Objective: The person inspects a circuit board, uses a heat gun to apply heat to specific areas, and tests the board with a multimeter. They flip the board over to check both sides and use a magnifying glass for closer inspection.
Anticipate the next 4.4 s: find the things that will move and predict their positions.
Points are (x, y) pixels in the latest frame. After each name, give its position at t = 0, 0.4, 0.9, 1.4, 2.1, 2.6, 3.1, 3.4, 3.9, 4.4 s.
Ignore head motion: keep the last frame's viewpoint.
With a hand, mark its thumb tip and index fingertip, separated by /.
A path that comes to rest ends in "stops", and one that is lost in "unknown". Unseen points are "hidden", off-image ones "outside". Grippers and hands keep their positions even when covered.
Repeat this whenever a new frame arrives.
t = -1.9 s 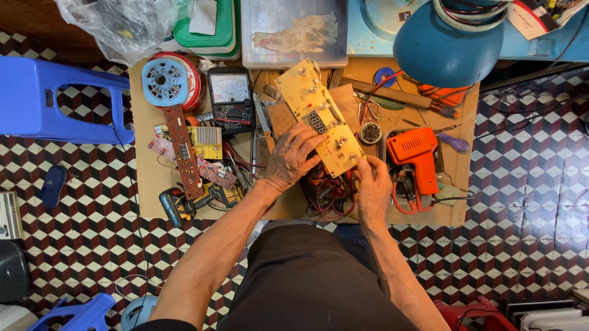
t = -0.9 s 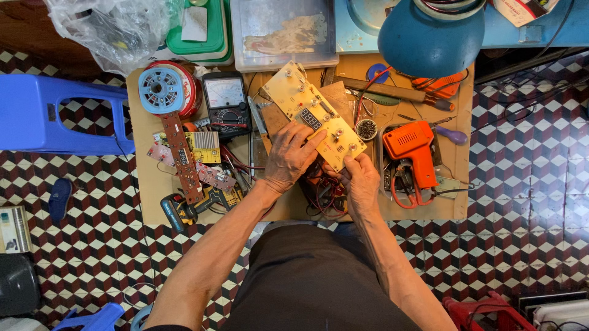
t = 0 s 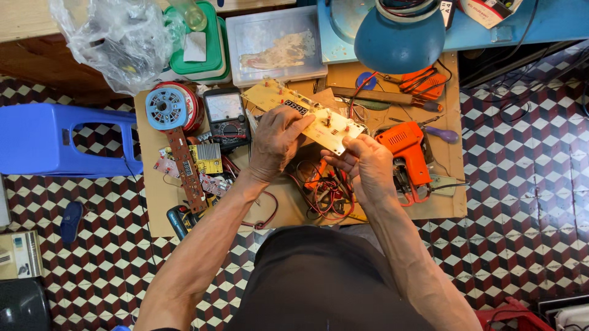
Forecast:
left hand: (299, 135)/(311, 115) (304, 131)/(311, 106) (306, 131)/(312, 105) (305, 130)/(310, 106) (309, 131)/(310, 109) (302, 130)/(312, 115) (308, 127)/(320, 112) (313, 125)/(324, 115) (323, 137)/(326, 122) (323, 133)/(325, 121)
right hand: (351, 137)/(344, 138) (356, 126)/(347, 126) (357, 124)/(349, 120) (358, 123)/(351, 122) (358, 125)/(350, 125) (362, 126)/(354, 125) (367, 124)/(358, 126) (373, 125)/(365, 128) (342, 138)/(347, 120) (339, 133)/(336, 122)

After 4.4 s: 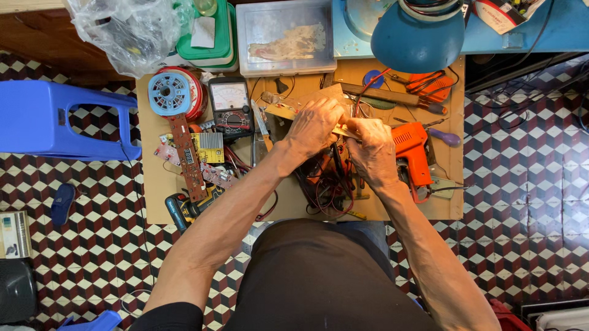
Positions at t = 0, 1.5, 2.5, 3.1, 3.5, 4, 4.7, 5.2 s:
yellow and green circuit board with digit display: (317, 120) (320, 123) (335, 125) (377, 96) (373, 95) (373, 94) (373, 97) (366, 102)
left hand: (332, 134)/(335, 122) (343, 122)/(333, 123) (284, 120)/(284, 121) (318, 90)/(318, 91) (319, 91)/(318, 90) (320, 89)/(319, 89) (324, 92)/(325, 92) (311, 94)/(311, 95)
right hand: (349, 136)/(348, 123) (347, 142)/(346, 131) (350, 158)/(358, 132) (396, 131)/(427, 91) (392, 130)/(425, 86) (391, 128)/(424, 87) (388, 135)/(421, 90) (386, 137)/(416, 89)

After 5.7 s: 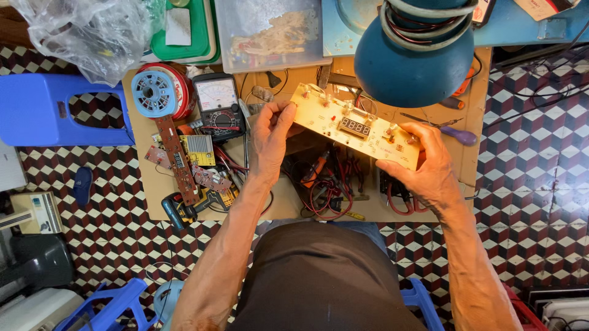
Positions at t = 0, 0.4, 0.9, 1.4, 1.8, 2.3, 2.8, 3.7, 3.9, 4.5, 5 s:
yellow and green circuit board with digit display: (355, 126) (372, 120) (400, 136) (391, 156) (383, 154) (377, 148) (372, 146) (360, 143) (360, 140) (365, 129) (391, 135)
left hand: (290, 109)/(293, 106) (302, 91)/(304, 89) (318, 99)/(321, 93) (287, 127)/(291, 113) (287, 124)/(293, 112) (285, 125)/(292, 112) (289, 123)/(296, 111) (284, 121)/(289, 113) (282, 122)/(287, 116) (289, 133)/(291, 125) (314, 126)/(320, 120)
right hand: (380, 164)/(404, 124) (410, 152)/(425, 126) (451, 165)/(471, 132) (446, 187)/(478, 144) (438, 188)/(467, 149) (430, 183)/(458, 146) (426, 179)/(446, 144) (403, 187)/(420, 130) (396, 184)/(421, 132) (428, 152)/(424, 134) (455, 156)/(454, 138)

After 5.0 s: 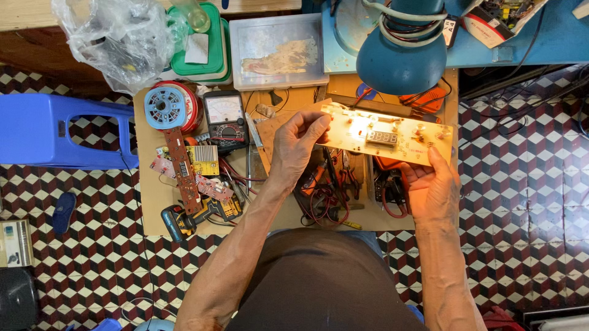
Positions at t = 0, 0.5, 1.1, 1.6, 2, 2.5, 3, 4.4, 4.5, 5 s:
yellow and green circuit board with digit display: (384, 133) (358, 138) (355, 138) (356, 137) (357, 139) (359, 140) (351, 142) (316, 131) stops
left hand: (325, 121)/(328, 120) (349, 106)/(351, 107) (349, 112)/(357, 107) unknown
right hand: (435, 151)/(431, 140) (404, 144)/(396, 136) (404, 145)/(396, 138) (405, 144)/(396, 136) (406, 145)/(396, 138) (407, 145)/(398, 138) (397, 145)/(390, 139) (353, 160)/(343, 162) stops

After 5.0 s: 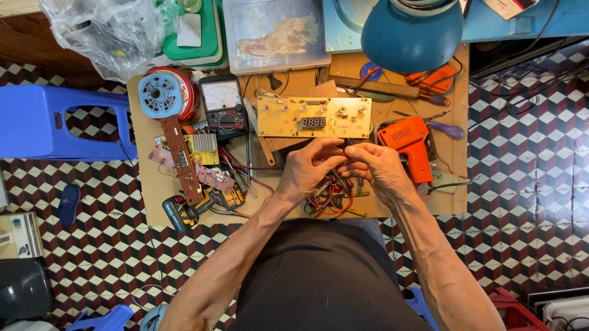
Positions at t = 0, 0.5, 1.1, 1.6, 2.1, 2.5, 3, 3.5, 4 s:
yellow and green circuit board with digit display: (314, 117) (314, 117) (314, 117) (319, 120) (330, 113) (333, 111) (336, 110) (332, 118) (321, 121)
left hand: (340, 159)/(341, 144) (335, 157)/(334, 152) (331, 152)/(330, 147) (331, 141)/(335, 136) (341, 142)/(346, 137) (342, 140)/(348, 136) (344, 140)/(349, 136) (337, 139)/(341, 128) (326, 151)/(323, 136)
right hand: (352, 148)/(344, 152) (349, 150)/(345, 151) (377, 128)/(373, 127) (367, 157)/(363, 156) (356, 129)/(357, 128) (358, 131)/(358, 129) (356, 130)/(356, 131) (351, 133)/(348, 131) (335, 139)/(334, 141)

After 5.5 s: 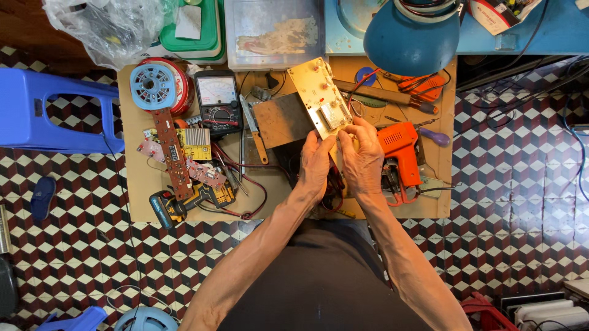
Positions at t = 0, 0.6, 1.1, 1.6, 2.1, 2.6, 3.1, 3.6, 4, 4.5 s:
yellow and green circuit board with digit display: (327, 116) (328, 114) (325, 112) (323, 106) (325, 102) (318, 110) (318, 113) (317, 135) (318, 144) (333, 140)
orange soldering gun: (400, 145) (400, 145) (400, 145) (400, 145) (400, 145) (400, 145) (400, 145) (400, 145) (393, 140) (425, 154)
left hand: (331, 136)/(332, 130) (331, 136)/(332, 127) (326, 132)/(329, 124) (328, 125)/(327, 119) (329, 153)/(326, 116) (317, 136)/(338, 106) (318, 133)/(334, 114) (308, 142)/(312, 127) (315, 132)/(319, 133) (331, 129)/(335, 126)
right hand: (343, 134)/(346, 129) (347, 131)/(346, 125) (381, 136)/(365, 132) (358, 143)/(349, 134) (372, 132)/(360, 124) (369, 135)/(357, 126) (368, 135)/(355, 129) (398, 150)/(372, 150) (394, 163)/(414, 146) (414, 173)/(425, 159)

